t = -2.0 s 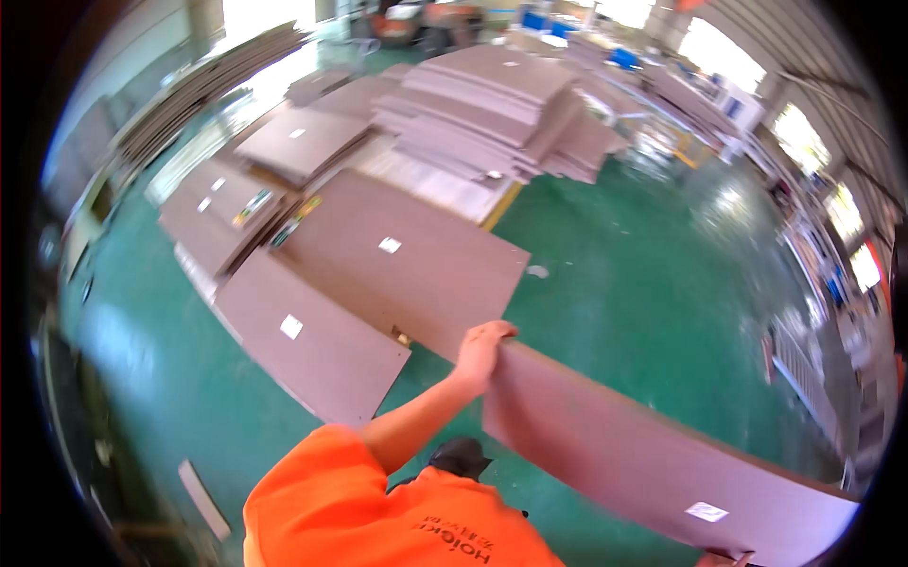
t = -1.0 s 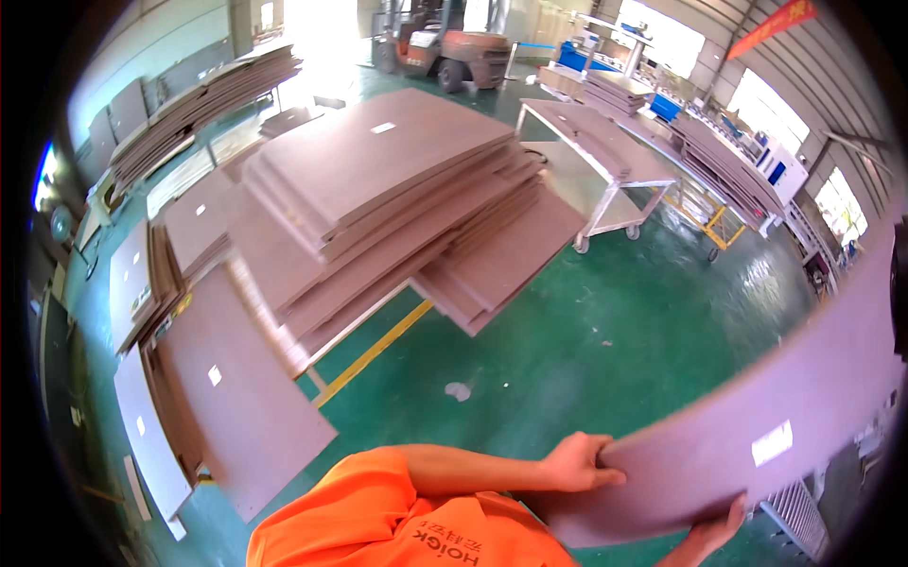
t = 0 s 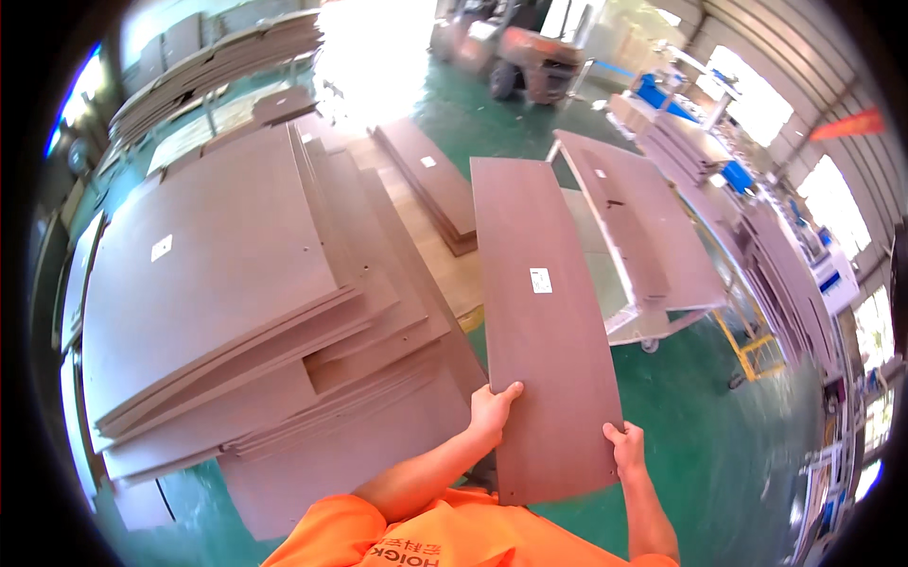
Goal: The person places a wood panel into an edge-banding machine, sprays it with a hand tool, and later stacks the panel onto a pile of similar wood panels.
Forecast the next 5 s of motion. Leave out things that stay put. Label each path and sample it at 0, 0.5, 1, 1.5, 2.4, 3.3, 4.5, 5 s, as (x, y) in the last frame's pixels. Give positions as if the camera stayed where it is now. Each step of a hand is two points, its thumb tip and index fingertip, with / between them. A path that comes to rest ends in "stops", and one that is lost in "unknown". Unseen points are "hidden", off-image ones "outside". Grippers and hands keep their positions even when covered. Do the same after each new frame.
long brown wood panel with white label: (542, 293) (503, 236) (529, 241) (525, 236) (455, 170) (430, 137) stops
left hand: (523, 384)/(519, 386) (518, 299)/(510, 307) (548, 295)/(536, 306) (547, 288)/(538, 301) (510, 342)/(498, 352) unknown
right hand: (610, 427)/(608, 427) (592, 315)/(588, 315) (615, 313)/(611, 316) (613, 305)/(610, 308) (536, 234)/(531, 239) (503, 493)/(500, 484) (178, 562)/(178, 555) unknown

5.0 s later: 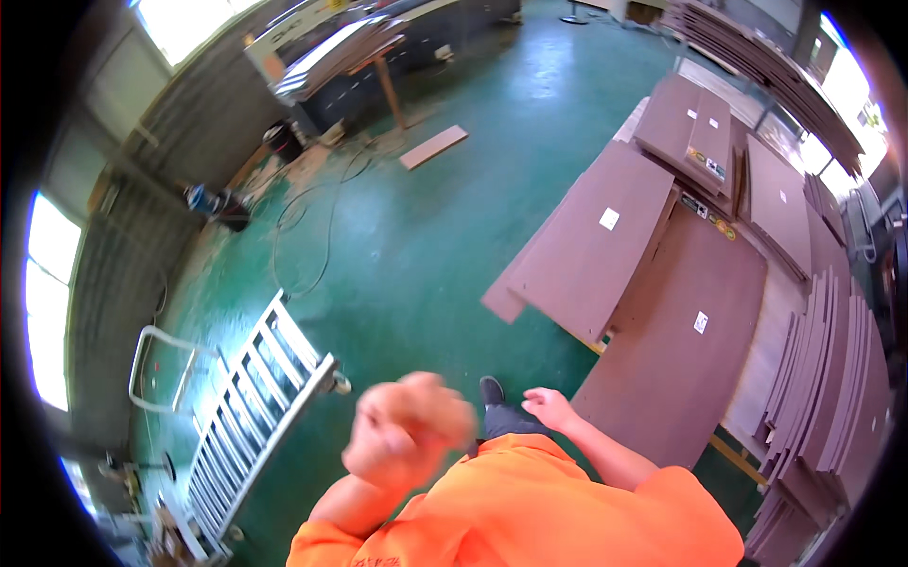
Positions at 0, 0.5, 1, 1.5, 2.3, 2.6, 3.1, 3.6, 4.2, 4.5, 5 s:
narrow brown wood panel with colorful stickers: (712, 135) (712, 135) (712, 135) (712, 135) (705, 140) (682, 137) (721, 255) (753, 380) stops
left hand: (398, 449)/(395, 446) (301, 215)/(303, 227) (368, 113)/(365, 121) (439, 86)/(435, 90) (509, 99)/(502, 104) (492, 134)/(490, 139) (487, 194)/(484, 199) (475, 325)/(475, 319) (463, 341)/(458, 339) (435, 321)/(429, 322) (433, 297)/(429, 301)
right hand: (526, 404)/(529, 393) (519, 228)/(524, 229) (547, 181)/(549, 186) (677, 186)/(674, 197) (695, 200)/(695, 214) (668, 220)/(672, 223) (657, 374)/(670, 373) (703, 461)/(706, 461) (698, 482)/(694, 499) (594, 485)/(592, 492) (485, 401)/(488, 404)

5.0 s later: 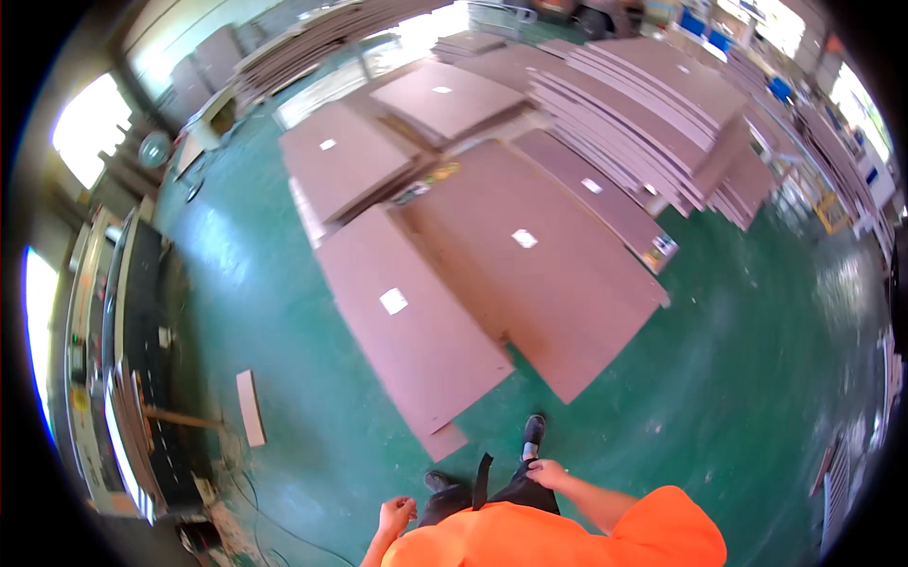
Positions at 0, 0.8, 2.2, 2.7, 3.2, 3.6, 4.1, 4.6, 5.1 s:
short brown wood panel with drilled holes: (118, 436) (118, 436) (117, 404) (108, 369) (112, 335) stops
left hand: (415, 501)/(417, 504) (244, 457)/(250, 459) (134, 415)/(140, 425) (123, 348)/(126, 355) (121, 319)/(125, 319) stops
right hand: (530, 473)/(533, 468) (314, 375)/(317, 371) (144, 358)/(147, 360) (116, 347)/(119, 349) (121, 317)/(124, 319) (126, 314)/(131, 316) (123, 316)/(129, 315) (85, 310)/(84, 309) (99, 306)/(99, 306)

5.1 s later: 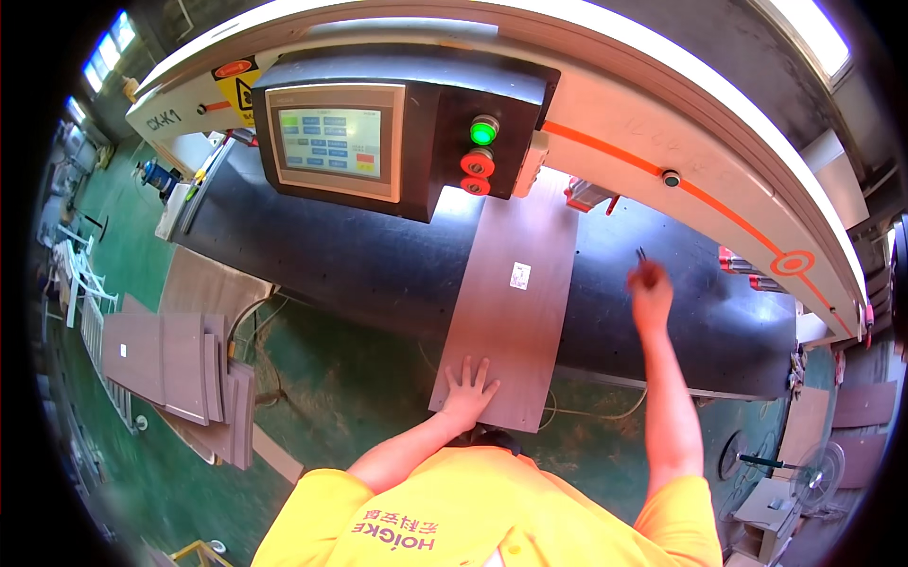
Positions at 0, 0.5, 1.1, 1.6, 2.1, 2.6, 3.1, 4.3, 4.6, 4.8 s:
left hand: (476, 411)/(498, 382) (470, 412)/(496, 379) (472, 410)/(500, 374) (484, 412)/(486, 387) (420, 560)/(417, 560) (405, 546)/(396, 540) (407, 566)/outside (197, 522)/(204, 525) (211, 527)/(221, 532) (198, 524)/(205, 526)
right hand: (638, 275)/(645, 268) (673, 190)/(678, 179) (650, 298)/(658, 288) (614, 320)/(621, 308) (572, 355)/(574, 343) (460, 458)/(451, 437) (342, 493)/(331, 478) (126, 513)/(136, 521) (114, 507)/(122, 514) unknown

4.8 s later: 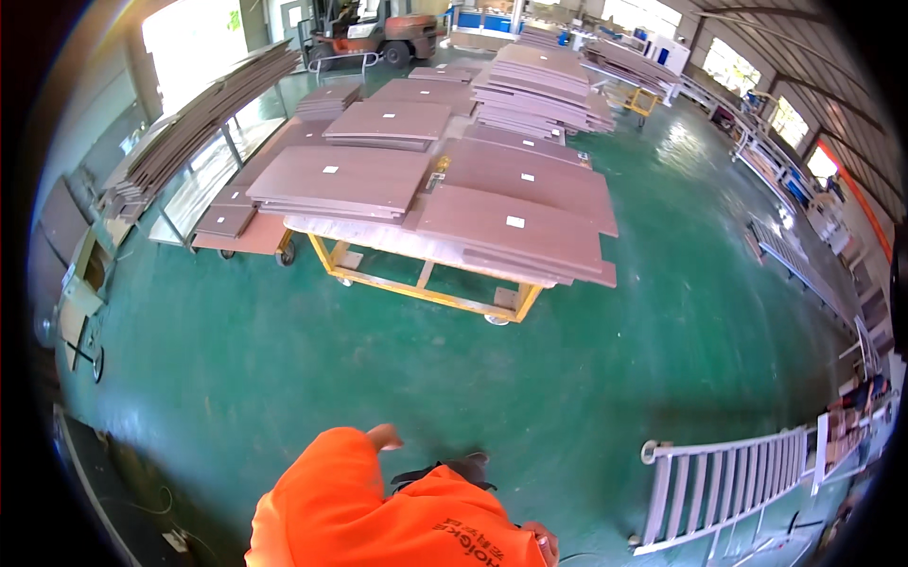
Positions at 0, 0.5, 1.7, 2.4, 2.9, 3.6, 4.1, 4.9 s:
left hand: (404, 444)/(395, 441) (624, 314)/(618, 306) (649, 168)/(643, 168) (610, 113)/(604, 113) (596, 108)/(591, 107) (609, 112)/(606, 112) (647, 143)/(646, 150) (682, 247)/(683, 247)
right hand: (533, 528)/(518, 506) (706, 319)/(690, 315) (698, 130)/(693, 129) (642, 81)/(640, 80) (615, 64)/(615, 62) (618, 66)/(618, 64) (660, 84)/(664, 86) (682, 203)/(683, 214)

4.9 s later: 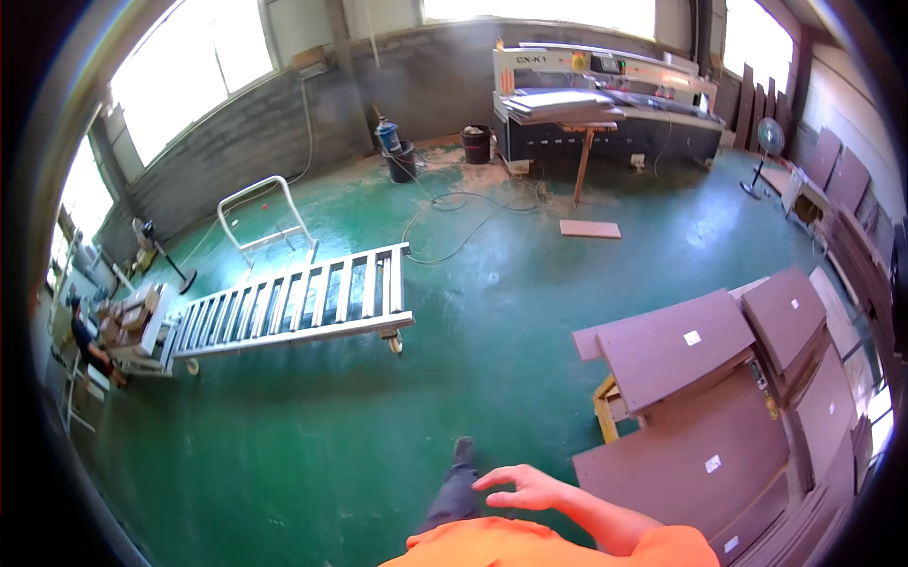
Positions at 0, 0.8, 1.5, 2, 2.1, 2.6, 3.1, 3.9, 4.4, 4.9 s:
short brown wood panel with drilled holes: (655, 102) (655, 102) (655, 102) (655, 102) (655, 102) (655, 102) (625, 105) (627, 111) (627, 106) (633, 106)
air blow gun with hose: hidden hidden hidden (648, 102) (648, 102) (648, 102) (648, 102) (671, 105) (673, 109) (646, 106)
left hand: (386, 566)/outside (445, 257)/(435, 260) (621, 153)/(620, 154) (627, 158)/(624, 161) (634, 154)/(632, 157) (641, 123)/(638, 126) (627, 115)/(625, 119) (646, 121)/(647, 125) (628, 108)/(620, 105) (626, 107)/(617, 107)
right hand: (492, 501)/(479, 489) (541, 261)/(537, 265) (643, 190)/(642, 193) (686, 148)/(686, 149) (686, 155)/(686, 156) (692, 153)/(692, 154) (661, 113)/(663, 114) (677, 113)/(675, 113) (676, 116)/(677, 117) (650, 113)/(649, 114)

